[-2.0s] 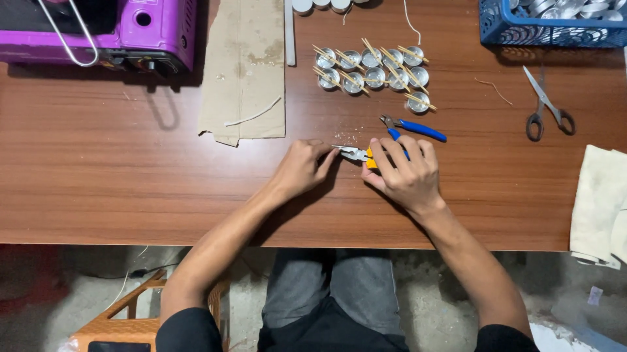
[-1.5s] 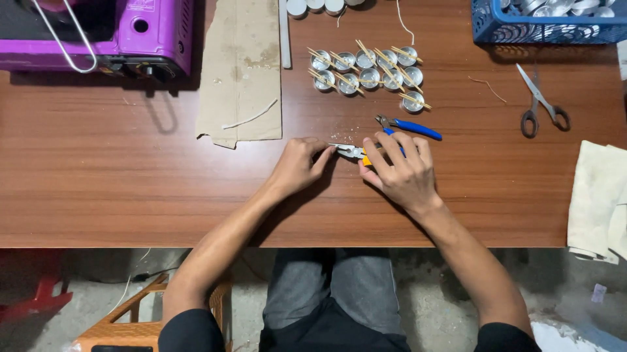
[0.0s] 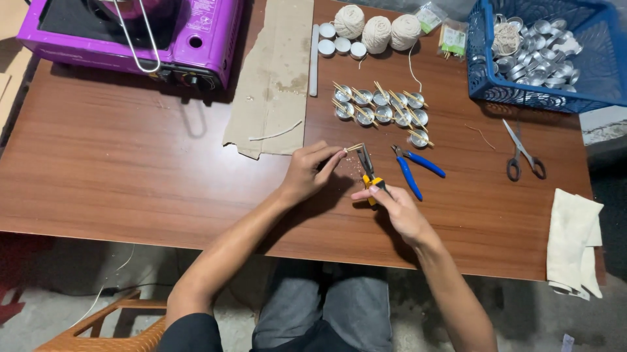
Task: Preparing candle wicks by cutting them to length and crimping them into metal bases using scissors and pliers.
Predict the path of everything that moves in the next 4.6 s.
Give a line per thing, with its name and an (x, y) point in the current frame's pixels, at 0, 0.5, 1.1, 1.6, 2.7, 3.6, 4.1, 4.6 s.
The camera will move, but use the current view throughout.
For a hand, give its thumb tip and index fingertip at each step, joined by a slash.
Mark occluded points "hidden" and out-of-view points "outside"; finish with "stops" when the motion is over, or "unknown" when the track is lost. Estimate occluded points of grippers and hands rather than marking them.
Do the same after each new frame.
yellow and black needle-nose pliers: (371, 179) (359, 177) (357, 178) (357, 179) (386, 156) (369, 151) stops
wooden stick pair with wick: (352, 149) (352, 152) (350, 149) (349, 150) (350, 152) (355, 160) stops
left hand: (342, 152)/(347, 154) (343, 155)/(347, 155) (342, 153)/(345, 157) (343, 155)/(346, 159) (340, 153)/(346, 159) (348, 161)/(353, 167) (350, 163)/(354, 168) (348, 165)/(349, 170)
right hand: (370, 187)/(352, 193) (358, 187)/(352, 198) (360, 201)/(370, 179) (356, 200)/(352, 197) (380, 170)/(385, 144) (355, 169)/(353, 153) (356, 167)/(353, 160) (355, 168)/(353, 162)

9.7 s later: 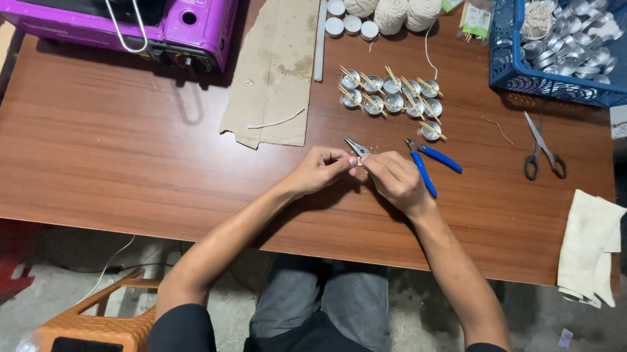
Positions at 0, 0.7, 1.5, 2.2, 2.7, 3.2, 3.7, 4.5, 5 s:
yellow and black needle-nose pliers: (366, 154) (366, 154) (390, 175) (363, 198) (362, 193) (365, 187) (366, 190) (366, 192) (371, 194)
wooden stick pair with wick: (359, 162) (358, 153) (351, 136) (354, 140) stops
left hand: (358, 157)/(359, 170) (351, 152)/(348, 166) (340, 138)/(347, 150) (346, 143)/(351, 151) (347, 146)/(353, 153) stops
right hand: (362, 163)/(358, 163) (382, 155)/(384, 142) (399, 181)/(403, 186) (384, 195)/(381, 211) (380, 192)/(377, 209) (379, 189)/(376, 195) (364, 196)/(363, 186) (369, 199)/(364, 197) (380, 211)/(365, 187)

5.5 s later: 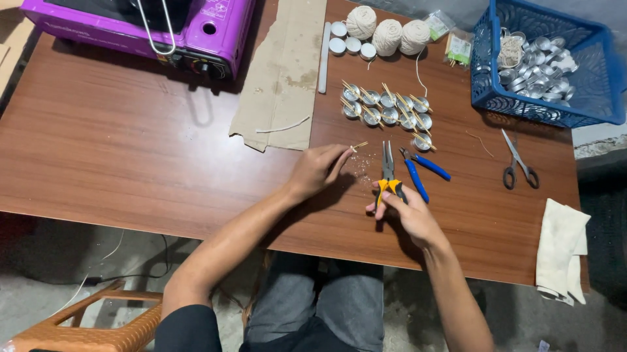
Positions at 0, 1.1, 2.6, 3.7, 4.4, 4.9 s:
yellow and black needle-nose pliers: (389, 185) (373, 187) (382, 194) (388, 153) (390, 160) (389, 189)
wooden stick pair with wick: (357, 147) (359, 153) (362, 154) (361, 167) (358, 152) (359, 149)
left hand: (349, 153)/(352, 156) (350, 162)/(351, 161) (355, 158)/(358, 162) (357, 167)/(363, 176) (349, 155)/(356, 167) (348, 155)/(357, 163)
right hand: (382, 193)/(371, 186) (372, 206)/(368, 209) (389, 223)/(367, 191) (363, 166)/(372, 157) (378, 168)/(377, 161) (389, 205)/(379, 188)

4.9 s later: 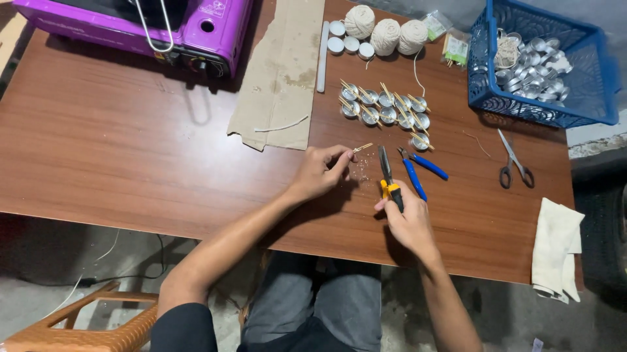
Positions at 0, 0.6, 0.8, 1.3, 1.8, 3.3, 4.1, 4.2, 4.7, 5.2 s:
yellow and black needle-nose pliers: (390, 188) (379, 183) (379, 183) (377, 182) (374, 184) (373, 185) (378, 189) (382, 192) (382, 151) (377, 155)
wooden stick pair with wick: (361, 148) (362, 148) (362, 148) (361, 148) (361, 150) (359, 150) (355, 145) (353, 143) (358, 162) (356, 170)
left hand: (350, 154)/(358, 161) (353, 153)/(362, 160) (353, 153)/(361, 160) (351, 155)/(360, 161) (349, 155)/(359, 162) (350, 155)/(357, 165) (343, 149)/(350, 162) (341, 148)/(348, 160) (350, 164)/(355, 173) (354, 169)/(357, 178)
right hand: (390, 204)/(380, 186) (378, 199)/(372, 178) (378, 198)/(372, 179) (377, 195)/(373, 184) (372, 197)/(367, 192) (375, 203)/(360, 189) (384, 211)/(363, 187) (390, 215)/(368, 187) (361, 165)/(368, 146) (355, 170)/(360, 153)

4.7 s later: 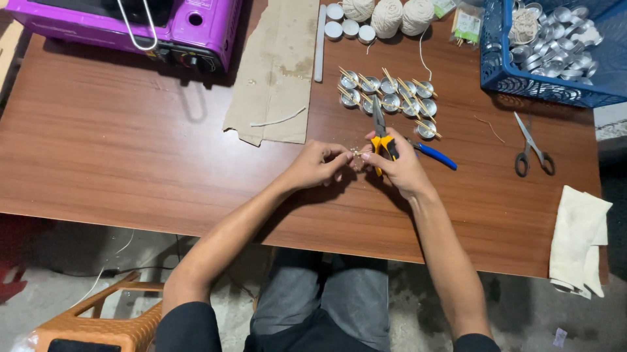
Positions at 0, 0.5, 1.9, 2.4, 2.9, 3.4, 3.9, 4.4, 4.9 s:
yellow and black needle-nose pliers: (382, 141) (377, 146) (399, 141) (410, 150) (400, 161) stops
right hand: (361, 156)/(368, 136) (355, 162)/(360, 143) (384, 145)/(384, 131) (410, 154)/(403, 137) (402, 166)/(394, 153) (399, 167)/(391, 154) stops

